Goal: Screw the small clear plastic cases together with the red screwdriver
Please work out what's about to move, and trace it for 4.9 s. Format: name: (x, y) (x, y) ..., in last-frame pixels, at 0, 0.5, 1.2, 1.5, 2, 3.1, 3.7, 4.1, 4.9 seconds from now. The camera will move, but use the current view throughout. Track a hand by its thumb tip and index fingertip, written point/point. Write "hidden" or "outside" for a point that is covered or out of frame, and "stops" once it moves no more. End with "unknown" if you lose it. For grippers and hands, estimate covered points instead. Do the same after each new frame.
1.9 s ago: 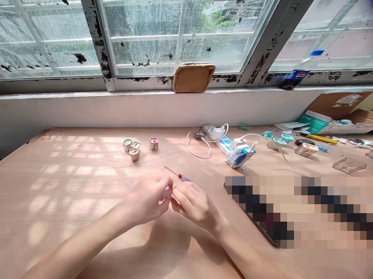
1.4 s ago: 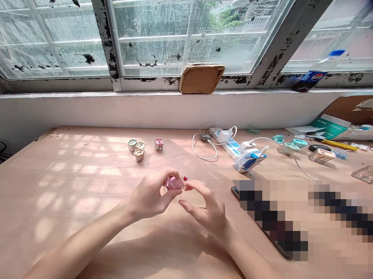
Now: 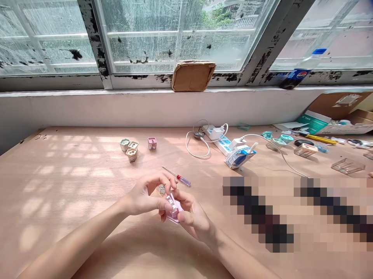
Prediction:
pink sharpener lid: (174, 208) (174, 204) (174, 202) (175, 199) (179, 188) (175, 179) (171, 183) (170, 184) (169, 187)
left hand: (176, 211)/(166, 196) (177, 209)/(166, 195) (174, 204)/(169, 196) (174, 201)/(174, 194) (166, 185)/(162, 185) (164, 195)/(164, 189) (165, 195)/(166, 184) (167, 200)/(171, 179) (172, 201)/(173, 184)
right hand: (177, 218)/(163, 201) (178, 210)/(165, 201) (177, 203)/(168, 200) (177, 199)/(168, 196) (177, 190)/(175, 180) (174, 182)/(175, 171) (177, 187)/(169, 174) (173, 188)/(169, 174) (169, 189)/(168, 181)

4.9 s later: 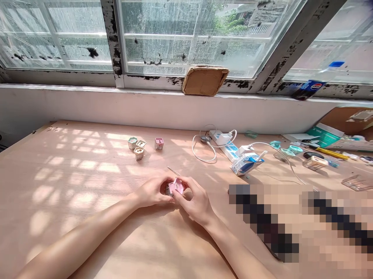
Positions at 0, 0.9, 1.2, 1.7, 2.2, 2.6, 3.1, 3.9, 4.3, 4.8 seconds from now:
pink sharpener lid: (176, 187) (171, 184) (171, 184) (171, 182) (151, 160) (146, 151) stops
small clear plastic case: (168, 190) (167, 187) (167, 187) (166, 185) (151, 163) (148, 160) (145, 156) stops
pink sharpener lid: (159, 141) (159, 141) (159, 141) (159, 141) (159, 141) (159, 141) (159, 141) (159, 141) (166, 150) (154, 187)
small clear plastic case: (159, 146) (159, 146) (159, 146) (159, 146) (159, 146) (159, 146) (159, 146) (159, 146) (168, 156) (155, 193)
red screwdriver: (173, 171) (173, 171) (173, 171) (173, 171) (173, 171) (173, 171) (173, 171) (173, 171) (187, 178) (183, 179)
left hand: (177, 200)/(179, 184) (177, 193)/(175, 186) (179, 193)/(177, 186) (174, 191)/(174, 170) (153, 166)/(155, 156) (155, 170)/(162, 169) (156, 172)/(161, 173) (154, 145)/(164, 142) (168, 152)/(167, 151) (156, 196)/(154, 187)
right hand: (174, 189)/(174, 180) (169, 192)/(167, 174) (169, 192)/(167, 174) (170, 193)/(169, 173) (179, 185)/(176, 172) (179, 185)/(175, 173) (178, 185)/(173, 176) (191, 175)/(186, 170) (186, 176)/(182, 174) (182, 179)/(179, 175)

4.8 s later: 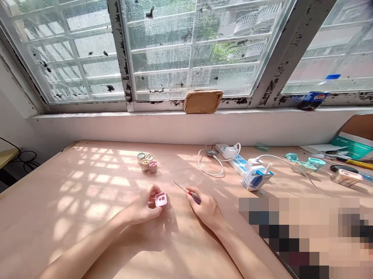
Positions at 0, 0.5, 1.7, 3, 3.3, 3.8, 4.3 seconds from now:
pink sharpener lid: (161, 200) (168, 206) (178, 194) (180, 191) (180, 190) (176, 195) (157, 185)
red screwdriver: (188, 192) (180, 187) stops
left hand: (162, 209)/(161, 199) (165, 217)/(167, 202) (162, 207)/(166, 191) (157, 151)/(155, 147) (155, 152)/(159, 149) (172, 198)/(174, 199) (156, 191)/(152, 183)
right hand: (189, 193)/(185, 190) (172, 211)/(166, 206) (181, 200)/(179, 184) (184, 196)/(183, 185) (183, 193)/(181, 186) (174, 193)/(174, 186) (191, 188)/(196, 184)

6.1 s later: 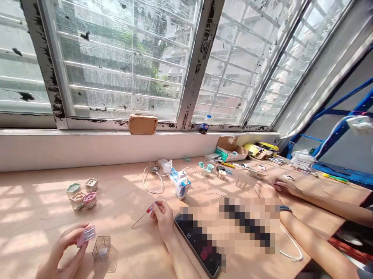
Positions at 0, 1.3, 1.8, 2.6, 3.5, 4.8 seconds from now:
pink sharpener lid: (87, 235) (86, 229) (88, 233) (91, 237) (95, 238) (94, 236)
red screwdriver: (147, 212) (149, 213) (125, 230) (110, 238) (113, 246) (114, 244)
left hand: (84, 244)/(87, 232) (82, 236)/(84, 220) (80, 242)/(90, 226) (84, 244)/(95, 228) (88, 249)/(103, 238) (84, 248)/(100, 237)
right hand: (153, 202)/(153, 206) (156, 197)/(157, 197) (138, 215)/(138, 213) (124, 228)/(124, 225) (125, 231)/(127, 236) (124, 233)/(127, 230)

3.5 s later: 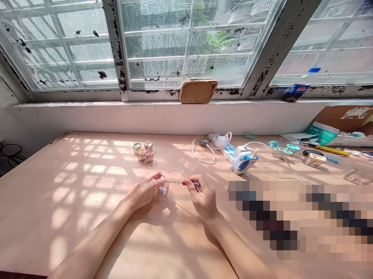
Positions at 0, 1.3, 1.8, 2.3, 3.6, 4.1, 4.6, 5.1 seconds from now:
left hand: (156, 184)/(166, 181) (153, 183)/(164, 179) (153, 184)/(164, 179) (152, 182)/(162, 178) (154, 182)/(162, 178) stops

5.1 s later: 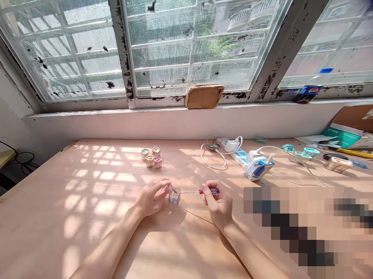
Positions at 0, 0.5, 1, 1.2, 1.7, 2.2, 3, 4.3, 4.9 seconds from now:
right hand: (203, 184)/(205, 190) (203, 184)/(205, 189) (200, 186)/(202, 191) (200, 186)/(201, 191) (199, 185)/(201, 191) (199, 186)/(200, 191) (196, 187)/(197, 186) (200, 187)/(197, 185) (200, 187)/(198, 187)

